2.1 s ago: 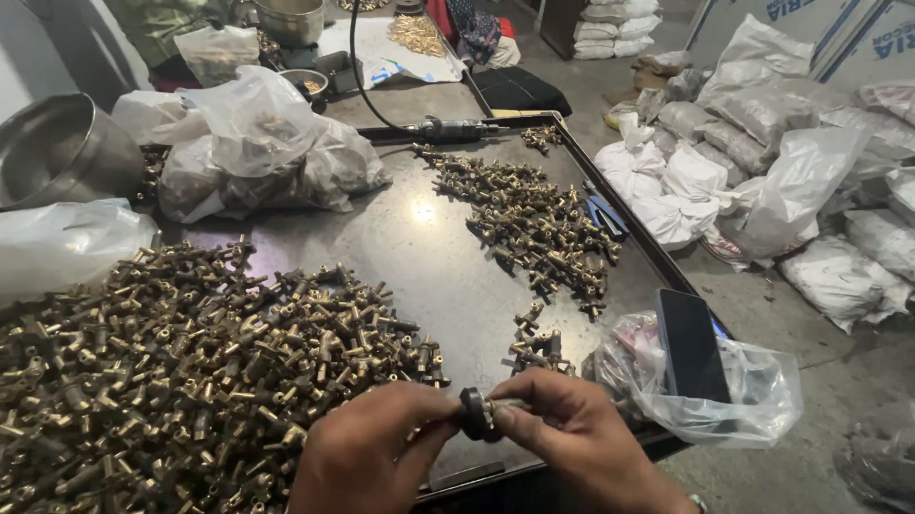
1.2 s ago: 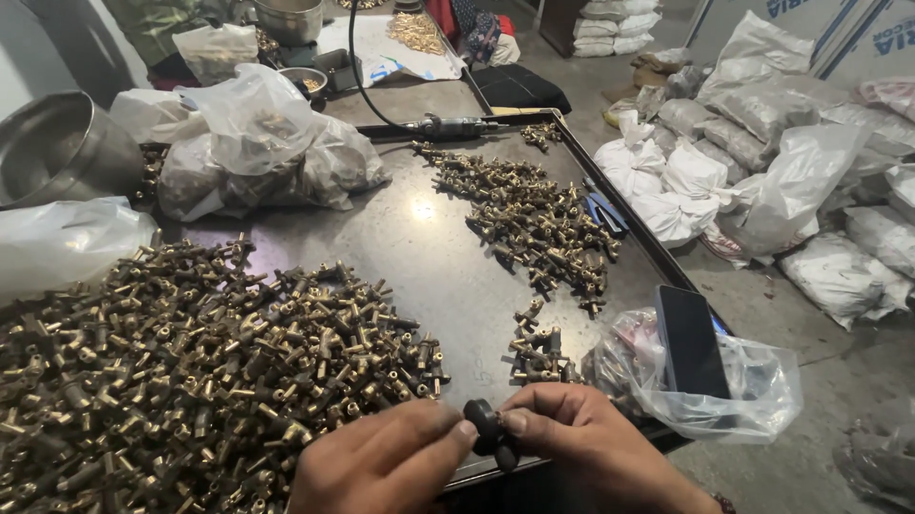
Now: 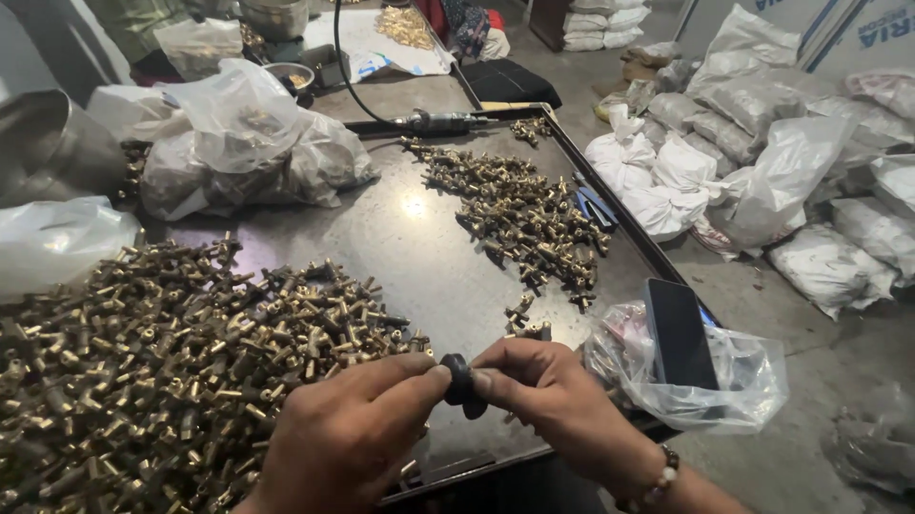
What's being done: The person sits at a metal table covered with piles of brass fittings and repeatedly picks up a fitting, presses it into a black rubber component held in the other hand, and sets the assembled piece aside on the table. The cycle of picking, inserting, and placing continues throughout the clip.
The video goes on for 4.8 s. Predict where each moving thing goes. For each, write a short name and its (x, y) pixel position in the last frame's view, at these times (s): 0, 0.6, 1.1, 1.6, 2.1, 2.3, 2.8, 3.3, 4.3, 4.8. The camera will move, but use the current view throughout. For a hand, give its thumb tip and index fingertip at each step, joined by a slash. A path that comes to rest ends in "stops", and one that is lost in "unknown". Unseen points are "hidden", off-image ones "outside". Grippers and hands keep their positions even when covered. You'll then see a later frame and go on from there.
black round rubber knob: (456, 378) (427, 386) (414, 411) (439, 395) (461, 388) (443, 386) (438, 383) (428, 423) (444, 444) (452, 453)
brass valve fitting: (478, 393) (453, 395) (441, 408) (474, 402) (481, 389) (472, 390) (462, 391) (459, 421) (472, 456) (481, 456)
left hand: (430, 409)/(441, 372) (389, 411)/(412, 382) (391, 423)/(407, 404) (417, 390)/(430, 389) (434, 403)/(447, 380) (423, 380)/(436, 382) (420, 395)/(427, 375) (399, 436)/(414, 412) (419, 446)/(431, 438) (427, 455)/(436, 451)
right hand: (479, 384)/(467, 389) (460, 375)/(448, 386) (451, 420)/(448, 396) (471, 419)/(468, 395) (487, 375)/(471, 376) (472, 401)/(466, 377) (467, 382)/(456, 384) (467, 397)/(453, 408) (480, 470)/(472, 443) (487, 469)/(478, 442)

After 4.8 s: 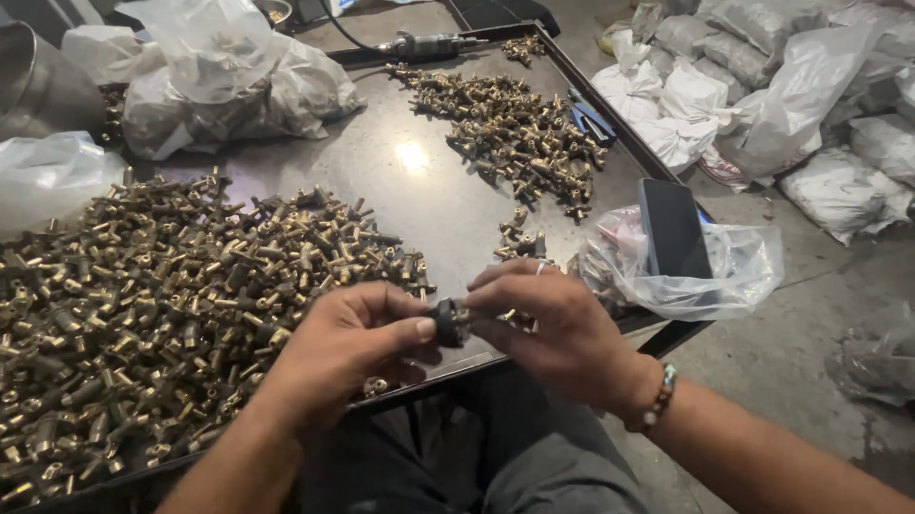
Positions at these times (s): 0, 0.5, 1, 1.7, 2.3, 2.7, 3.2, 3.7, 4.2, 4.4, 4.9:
black round rubber knob: (446, 324) (466, 309) (469, 318) (478, 320) (470, 334) (458, 344) (430, 374) (366, 322) (322, 327) (298, 336) (310, 337)
brass valve fitting: (472, 318) (488, 322) (491, 333) (503, 332) (497, 344) (480, 336) (443, 370) (401, 323) (347, 323) (336, 333) (337, 337)
left hand: (423, 325)/(431, 324) (443, 319)/(447, 302) (446, 326)/(452, 311) (447, 331)/(465, 313) (447, 350)/(455, 329) (439, 346)/(447, 337) (406, 373)/(418, 365) (346, 340)/(343, 312) (299, 347)/(296, 323) (279, 358)/(273, 332) (288, 355)/(280, 330)
right hand: (477, 329)/(468, 307) (492, 306)/(479, 312) (496, 314)/(487, 329) (508, 316)/(497, 327) (501, 328)/(491, 338) (491, 348)/(484, 330) (453, 382)/(444, 354) (403, 306)/(393, 317) (349, 320)/(344, 329) (337, 317)/(336, 328) (339, 324)/(340, 340)

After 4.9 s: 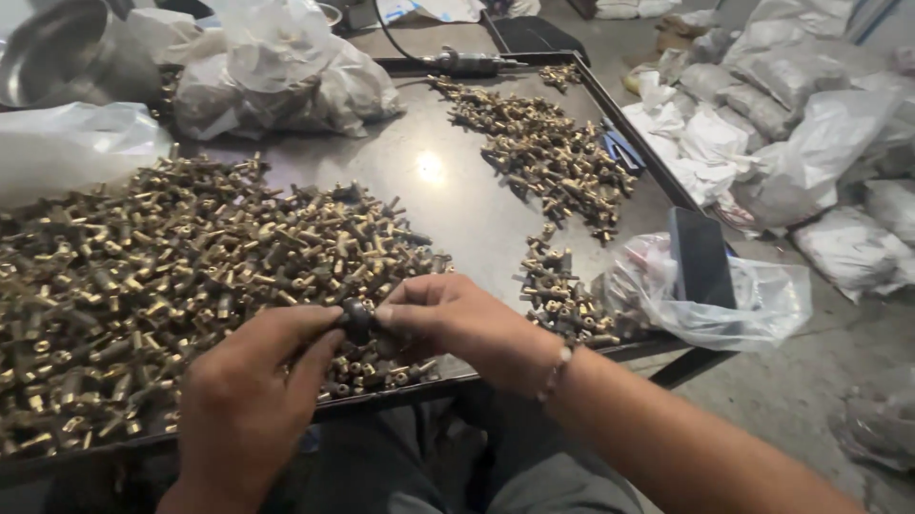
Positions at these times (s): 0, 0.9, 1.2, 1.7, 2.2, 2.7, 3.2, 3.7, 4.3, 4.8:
black round rubber knob: (355, 323) (322, 341) (348, 306) (365, 337) (365, 336) (341, 333) (368, 321) (377, 323) (373, 304) (373, 295)
brass valve fitting: (379, 326) (358, 332) (365, 317) (393, 330) (394, 332) (357, 323) (394, 322) (400, 313) (396, 312) (394, 303)
left hand: (333, 338)/(328, 312) (295, 334)/(315, 334) (328, 320)/(320, 294) (349, 348)/(356, 332) (349, 355)/(351, 335) (319, 334)/(334, 328) (350, 334)/(346, 312) (353, 317)/(366, 320) (350, 318)/(350, 295) (353, 312)/(349, 283)
right hand: (384, 313)/(380, 329) (367, 342)/(361, 333) (370, 300)/(370, 317) (401, 340)/(395, 322) (398, 338)/(396, 339) (367, 336)/(351, 316) (396, 315)/(392, 322) (400, 331)/(397, 313) (398, 301)/(394, 308) (397, 288)/(398, 304)

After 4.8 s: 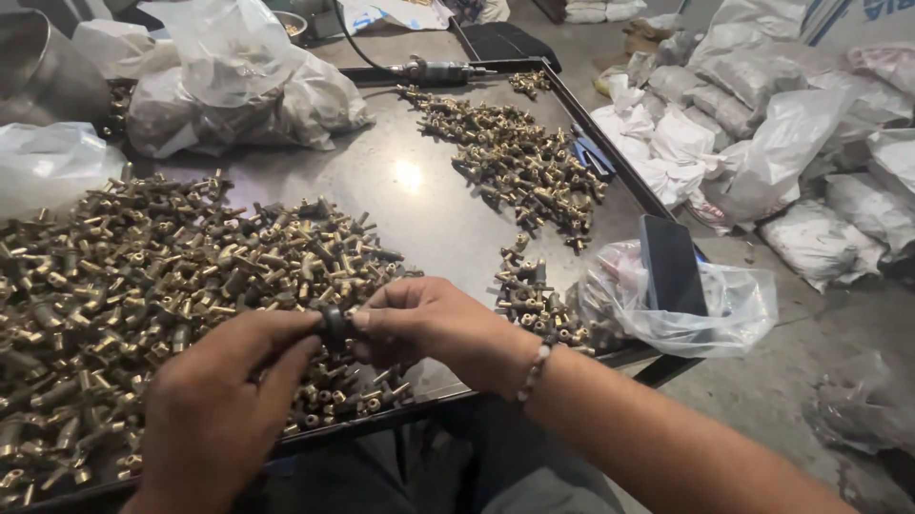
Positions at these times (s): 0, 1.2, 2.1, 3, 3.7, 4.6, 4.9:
black round rubber knob: (333, 327) (371, 349) (398, 349) (392, 356) (407, 355) (420, 357) (411, 350)
brass valve fitting: (357, 333) (396, 356) (449, 340) (639, 222) (633, 201) stops
handful of brass fittings: hidden hidden hidden hidden (535, 212) (480, 222) (437, 222)
left hand: (311, 346)/(306, 316) (346, 379)/(351, 344) (379, 374)/(379, 345) (379, 373)/(379, 349) (394, 371)/(395, 353) (406, 373)/(406, 354) (398, 367)/(394, 348)
right hand: (359, 317)/(362, 333) (401, 342)/(398, 360) (464, 334)/(455, 344) (641, 218)/(658, 206) (631, 200)/(642, 183) (507, 233)/(488, 205) (447, 240)/(440, 215)

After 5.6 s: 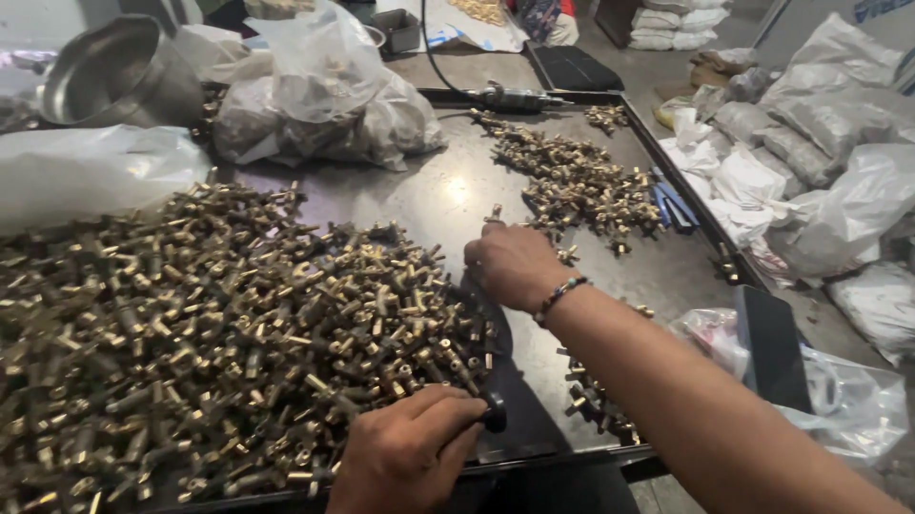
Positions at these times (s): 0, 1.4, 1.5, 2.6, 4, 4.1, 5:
black round rubber knob: (492, 413) (403, 504) (399, 505) outside (391, 498) (400, 487) (488, 487)
brass valve fitting: hidden (449, 507) (446, 497) outside hidden hidden hidden
handful of brass fittings: (522, 257) (540, 278) stops
left hand: (473, 429)/(477, 409) (372, 511)/(384, 491) outside/(382, 490) outside outside/(359, 495) (376, 513)/(370, 485) (463, 507)/(458, 482)
right hand: (471, 269)/(477, 269) outside/(441, 500) outside/(440, 509) outside (545, 307)/(543, 302) (538, 312)/(554, 299) (544, 466)/(518, 462)

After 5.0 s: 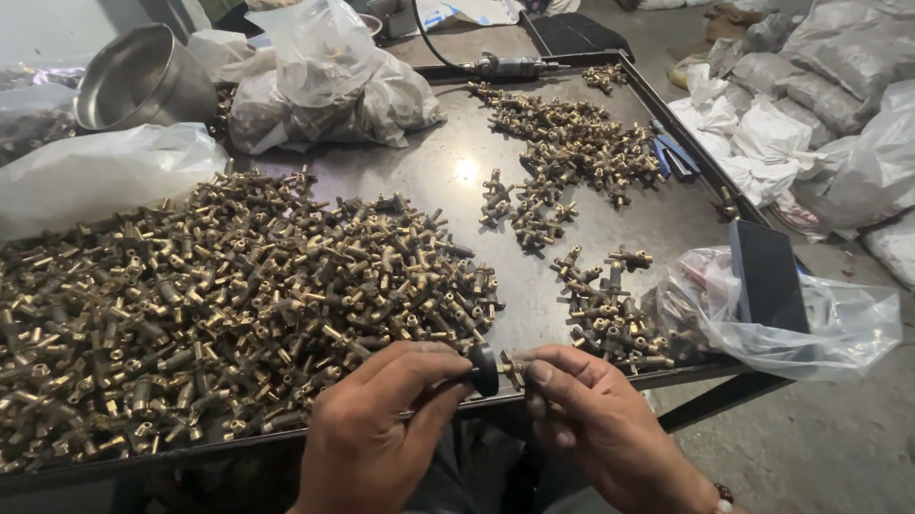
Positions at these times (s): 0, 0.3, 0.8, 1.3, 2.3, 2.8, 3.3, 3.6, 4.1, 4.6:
black round rubber knob: (483, 370) (494, 386) (490, 400) (491, 414) (504, 424) (503, 441) (515, 460) (513, 461) (518, 451) (498, 458)
brass valve fitting: (520, 374) (523, 394) (521, 396) (527, 413) (536, 434) (540, 441) (563, 458) (561, 460) (552, 462) (545, 463)
left hand: (464, 386)/(458, 366) (471, 403)/(473, 378) (469, 415)/(471, 394) (462, 438)/(461, 409) (464, 464)/(479, 435) (474, 451)/(479, 419) (483, 473)/(484, 444) (479, 463)/(487, 418) (480, 491)/(493, 468) (439, 447)/(452, 443)
right hand: (540, 370)/(519, 371) (537, 377)/(517, 383) (524, 408)/(519, 403) (531, 432)/(519, 414) (542, 434)/(529, 440) (546, 461)/(541, 428) (565, 482)/(561, 456) (558, 485)/(559, 460) (565, 459)/(560, 456) (552, 469)/(544, 457)

